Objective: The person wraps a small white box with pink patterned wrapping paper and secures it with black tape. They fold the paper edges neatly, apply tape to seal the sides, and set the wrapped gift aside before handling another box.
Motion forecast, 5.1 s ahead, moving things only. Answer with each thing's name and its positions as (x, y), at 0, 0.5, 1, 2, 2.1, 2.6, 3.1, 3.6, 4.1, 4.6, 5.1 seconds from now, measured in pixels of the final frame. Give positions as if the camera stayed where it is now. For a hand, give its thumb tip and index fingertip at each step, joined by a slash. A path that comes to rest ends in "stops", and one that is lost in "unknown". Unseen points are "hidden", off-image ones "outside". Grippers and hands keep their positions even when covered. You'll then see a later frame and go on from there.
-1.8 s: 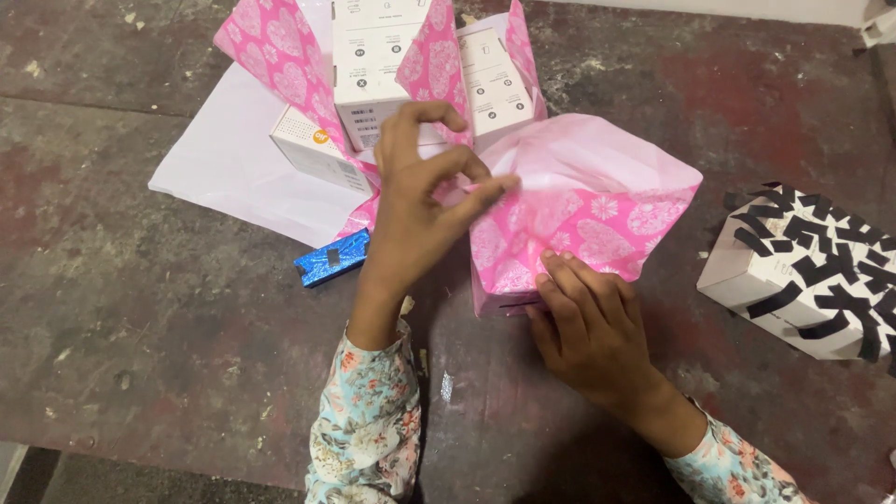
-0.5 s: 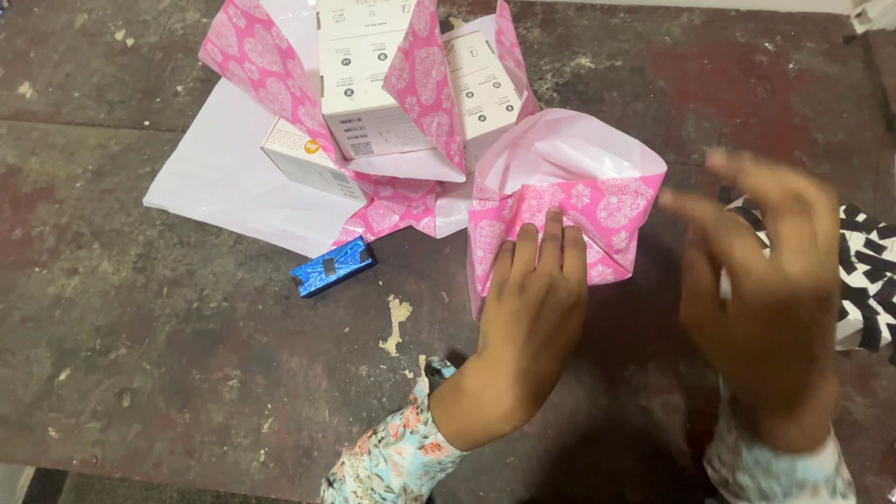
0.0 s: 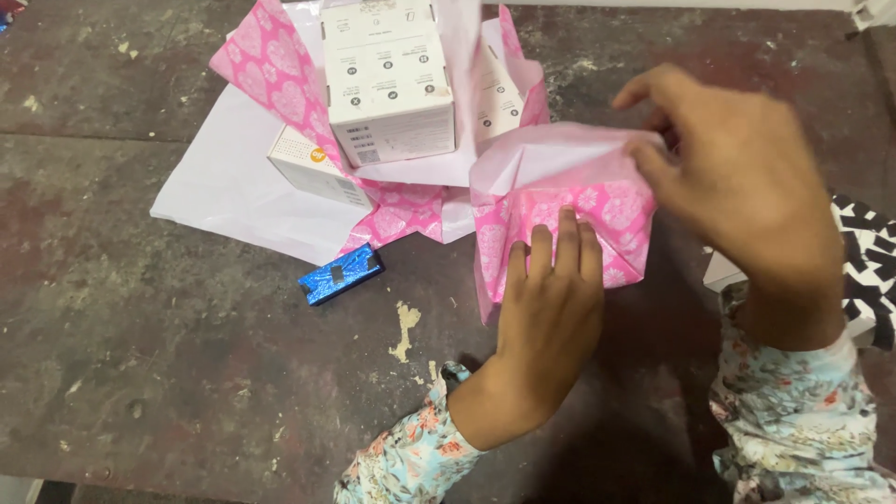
box in pink heart-patterned wrapping paper: (563, 234) (563, 233) (567, 228) (574, 226) (577, 225) (573, 235) (581, 237) (583, 238) (587, 236) (579, 238) (577, 235)
left hand: (579, 280)/(576, 221) (588, 273)/(584, 219) (583, 278)/(579, 222) (582, 283)/(612, 206) (580, 292)/(616, 211) (477, 196)/(505, 173) (497, 181)/(446, 113) (505, 198)/(492, 117) (526, 183)/(541, 139) (522, 203)/(494, 115) (521, 242)/(478, 154)
right hand: (629, 144)/(629, 102) (607, 240)/(683, 126) (598, 218)/(720, 107) (580, 318)/(573, 255) (568, 308)/(556, 244) (525, 320)/(542, 220) (519, 328)/(531, 222) (496, 324)/(510, 204) (499, 323)/(523, 221) (499, 311)/(516, 208) (513, 350)/(536, 210)

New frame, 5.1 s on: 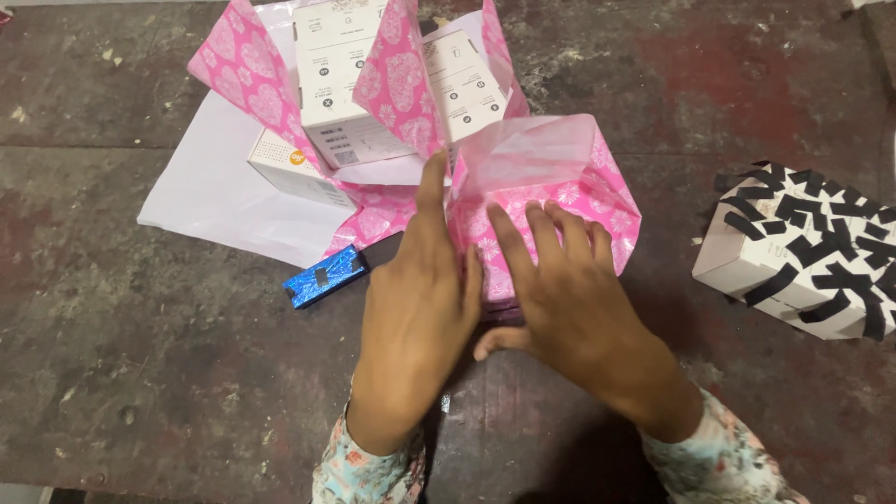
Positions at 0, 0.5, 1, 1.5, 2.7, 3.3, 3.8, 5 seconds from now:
left hand: (477, 248)/(428, 160) (478, 250)/(453, 257) (488, 273)/(488, 255) (508, 273)/(498, 227) (511, 280)/(516, 263) (526, 285)/(530, 236) (525, 287)/(538, 206) (532, 290)/(540, 215)
right hand: (480, 355)/(497, 214) (495, 348)/(512, 220) (499, 330)/(509, 224) (516, 348)/(517, 238) (531, 195)/(544, 157) (556, 189)/(565, 156) (593, 246)/(647, 228) (596, 261)/(617, 257)

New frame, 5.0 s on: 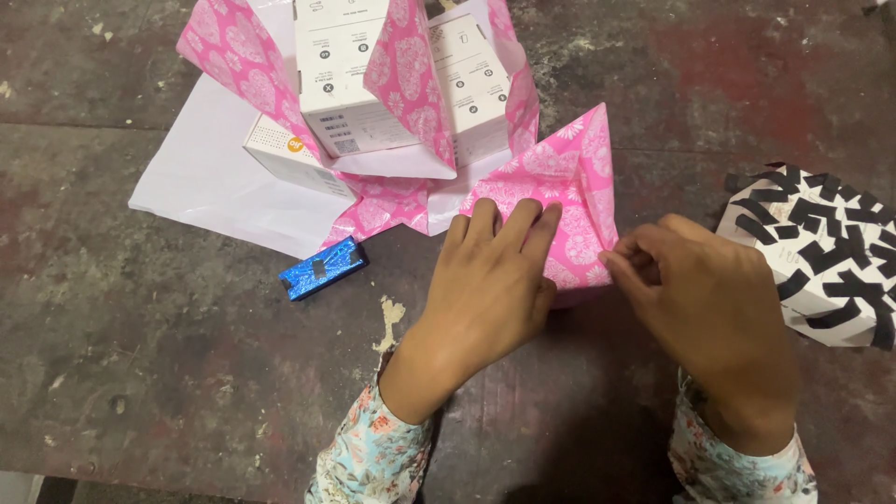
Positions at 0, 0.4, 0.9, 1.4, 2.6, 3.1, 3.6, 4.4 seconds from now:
left hand: (540, 283)/(551, 207) (532, 286)/(550, 208) (534, 279)/(549, 210) (527, 266)/(540, 204) (527, 268)/(539, 205) (524, 271)/(524, 219) (523, 264)/(529, 219) (546, 270)/(522, 213)
right hand: (607, 255)/(628, 252) (581, 214)/(603, 220) (571, 204)/(590, 206) (556, 217)/(568, 213) (567, 242)/(549, 222) (645, 288)/(595, 250) (662, 296)/(628, 275) (547, 189)/(542, 182)

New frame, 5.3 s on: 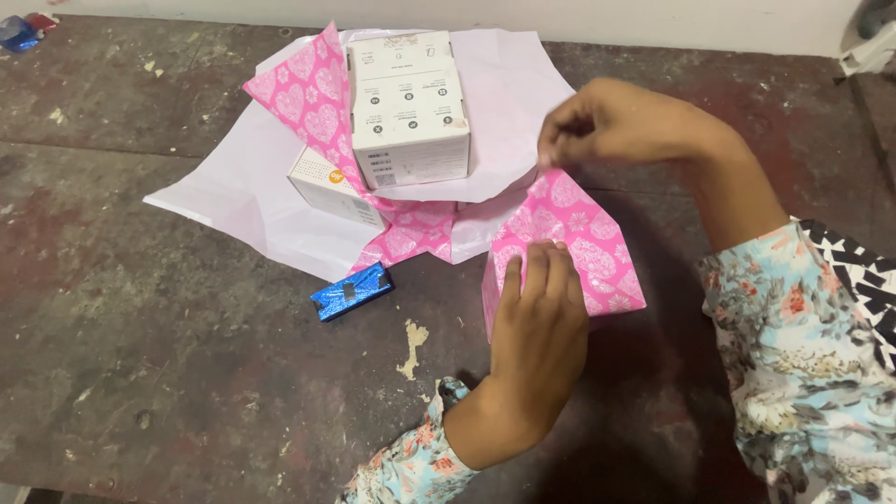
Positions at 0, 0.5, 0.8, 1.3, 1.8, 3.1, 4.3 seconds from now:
left hand: (566, 309)/(555, 250) (564, 308)/(553, 249) (598, 312)/(562, 248) (606, 324)/(570, 263) (599, 326)/(573, 257) (545, 319)/(556, 267) (574, 342)/(575, 266)
right hand: (547, 165)/(541, 167) (554, 187)/(550, 192) (565, 207)/(564, 202) (554, 173)/(550, 183) (561, 194)/(554, 190) (566, 273)/(571, 263) (573, 348)/(587, 281)

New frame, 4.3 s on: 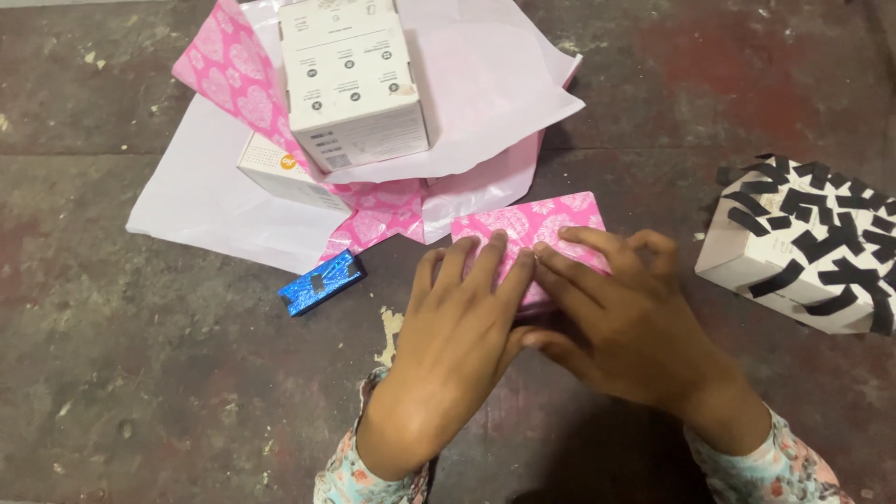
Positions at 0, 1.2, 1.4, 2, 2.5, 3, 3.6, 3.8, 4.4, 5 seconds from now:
strip of black tape: hidden hidden hidden (555, 242) (535, 259) (538, 267) (535, 271) (536, 273) stops
left hand: (531, 331)/(525, 250) (523, 334)/(525, 257) (521, 333)/(523, 256) (513, 339)/(524, 263) (514, 345)/(522, 269) (520, 344)/(521, 248) (515, 338)/(524, 247) (514, 336)/(525, 246) (514, 340)/(528, 251) (527, 326)/(528, 247)
right hand: (527, 339)/(540, 266) (755, 206)/(763, 226) (761, 213)/(766, 216) (581, 254)/(574, 238) (554, 265)/(543, 250) (558, 280)/(541, 262) (560, 327)/(533, 281) (570, 335)/(539, 287) (578, 289)/(571, 265) (636, 341)/(553, 310)

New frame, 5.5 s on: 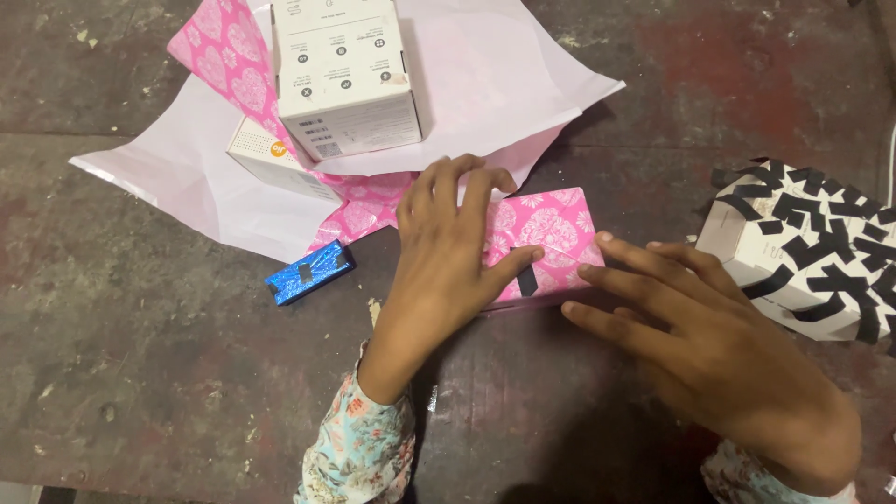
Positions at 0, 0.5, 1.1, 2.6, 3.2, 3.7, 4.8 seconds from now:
box in pink heart-patterned wrapping paper: (518, 251) (519, 250) (510, 256) (685, 99) outside (659, 2) (676, 4)
small shiny blue wrapped box: (309, 273) (309, 273) (309, 273) (459, 226) (598, 47) outside (610, 40)
strip of black tape: (526, 279) (521, 263) (517, 267) hidden (713, 35) (666, 63) hidden
left hand: (537, 248)/(507, 181) (539, 287)/(511, 220) (532, 305)/(507, 214) (464, 241)/(441, 201) (592, 34)/(573, 22) (583, 3)/(562, 1) (608, 36)/(598, 20)
right hand: (638, 352)/(570, 305) (620, 317)/(578, 281) (596, 272)/(604, 204) (730, 156)/(696, 130) outside (665, 27)/outside (669, 51)/(693, 0)

